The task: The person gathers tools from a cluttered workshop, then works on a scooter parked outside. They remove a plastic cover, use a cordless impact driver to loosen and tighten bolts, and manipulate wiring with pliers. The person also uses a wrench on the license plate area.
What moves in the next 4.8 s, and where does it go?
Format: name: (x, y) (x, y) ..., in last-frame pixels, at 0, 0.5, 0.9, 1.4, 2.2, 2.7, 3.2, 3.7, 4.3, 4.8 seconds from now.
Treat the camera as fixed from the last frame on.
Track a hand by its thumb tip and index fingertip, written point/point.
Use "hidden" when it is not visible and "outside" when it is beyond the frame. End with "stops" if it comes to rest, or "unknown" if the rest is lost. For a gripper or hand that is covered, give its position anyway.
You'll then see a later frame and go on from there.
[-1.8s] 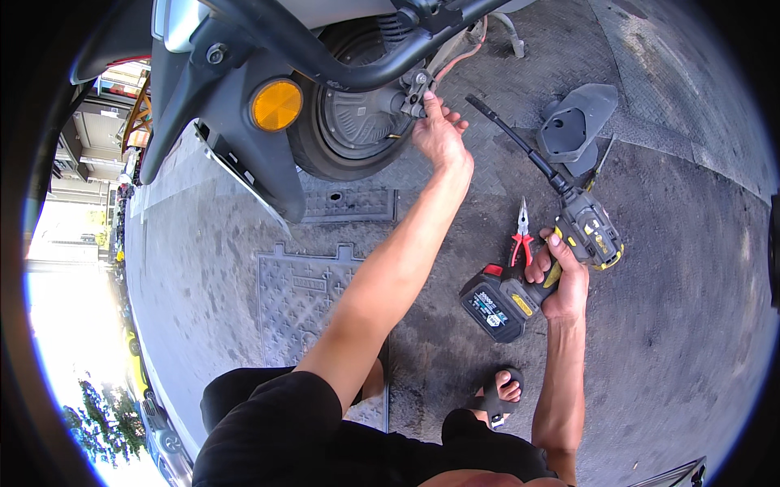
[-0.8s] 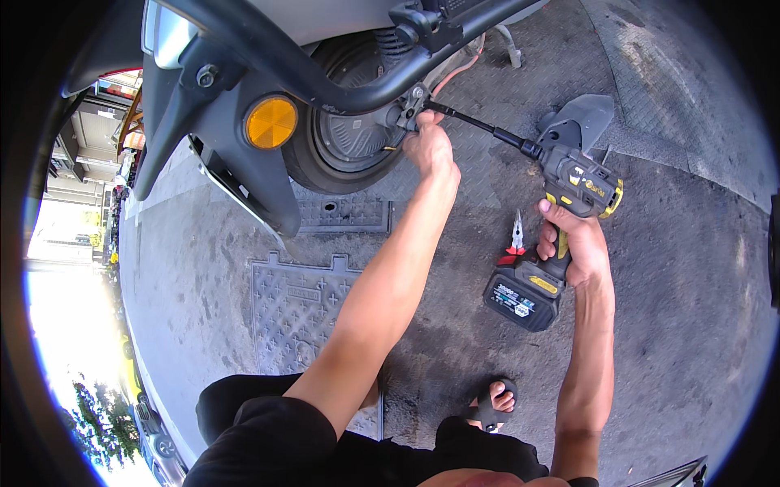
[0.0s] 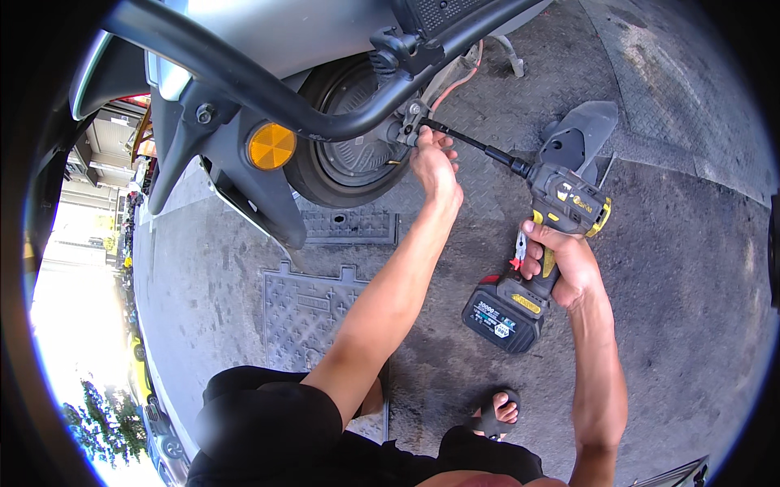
cordless impact driver: (555, 222) (550, 229) (556, 246) (620, 337) (625, 333) stops
red-handled needle-nose pliers: (518, 258) (518, 258) (518, 258) (518, 258) (446, 181) (418, 159) (410, 153) (472, 299) (517, 418) (726, 321)
left hand: (423, 129)/(441, 137) (428, 132)/(449, 129) (418, 132)/(435, 126) (425, 125)/(432, 127) (425, 241)/(424, 238) (407, 248)/(408, 246) (389, 250)/(391, 248) (424, 230)/(427, 227) (492, 168)/(490, 163) (493, 229)/(496, 217)
right hand: (526, 225)/(530, 225) (523, 226)/(528, 232) (537, 238)/(529, 242) (618, 321)/(611, 323) (454, 223)/(445, 210) (415, 191)/(420, 176) (389, 172)/(390, 167) (468, 316)/(467, 322) (511, 438)/(514, 434) (715, 343)/(712, 344)

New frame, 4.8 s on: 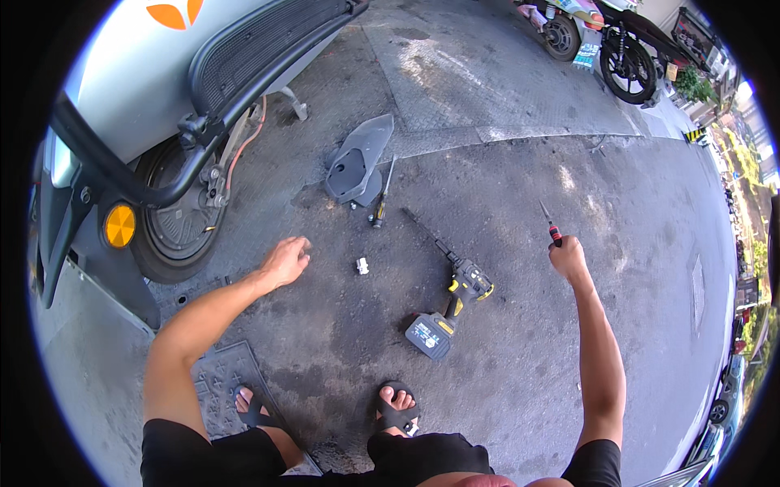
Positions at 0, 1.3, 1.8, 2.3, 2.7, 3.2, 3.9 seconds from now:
red-handled needle-nose pliers: (553, 230) (352, 313) stops
left hand: (307, 258)/(307, 248) (243, 229)/(247, 229) (233, 211)/(240, 210) (227, 202)/(239, 202) (335, 407)/(342, 407) (235, 460)/(240, 457) (145, 303)/(139, 285)
right hand: (556, 251)/(554, 253) (371, 332)/(375, 311) (423, 311)/(439, 301) (381, 328)/(393, 312) (369, 332)/(373, 308) (358, 341)/(352, 330) (265, 369)/(268, 354)

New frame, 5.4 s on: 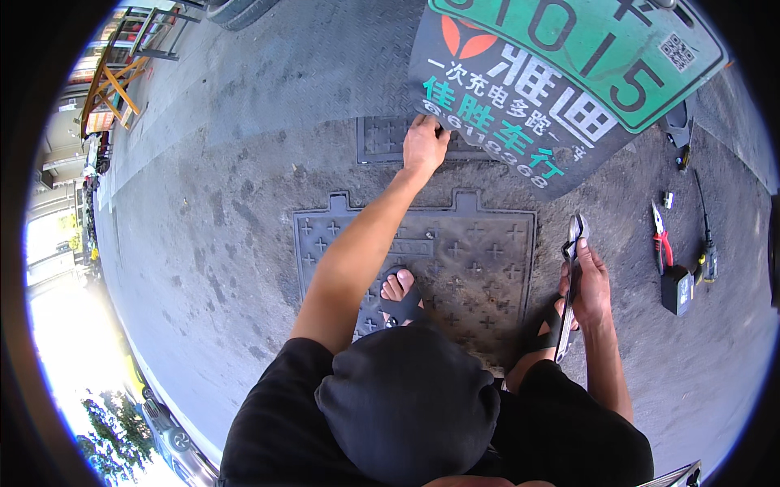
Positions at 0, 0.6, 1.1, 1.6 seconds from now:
silver adjustable wrench: (569, 286) (562, 284) (566, 264) (622, 168)
left hand: (446, 130)/(439, 123) (431, 124)/(435, 113) (425, 134)/(425, 127) (441, 211)/(447, 202)
right hand: (584, 239)/(573, 254) (574, 234)/(563, 250) (579, 215)/(570, 227) (626, 107)/(619, 114)

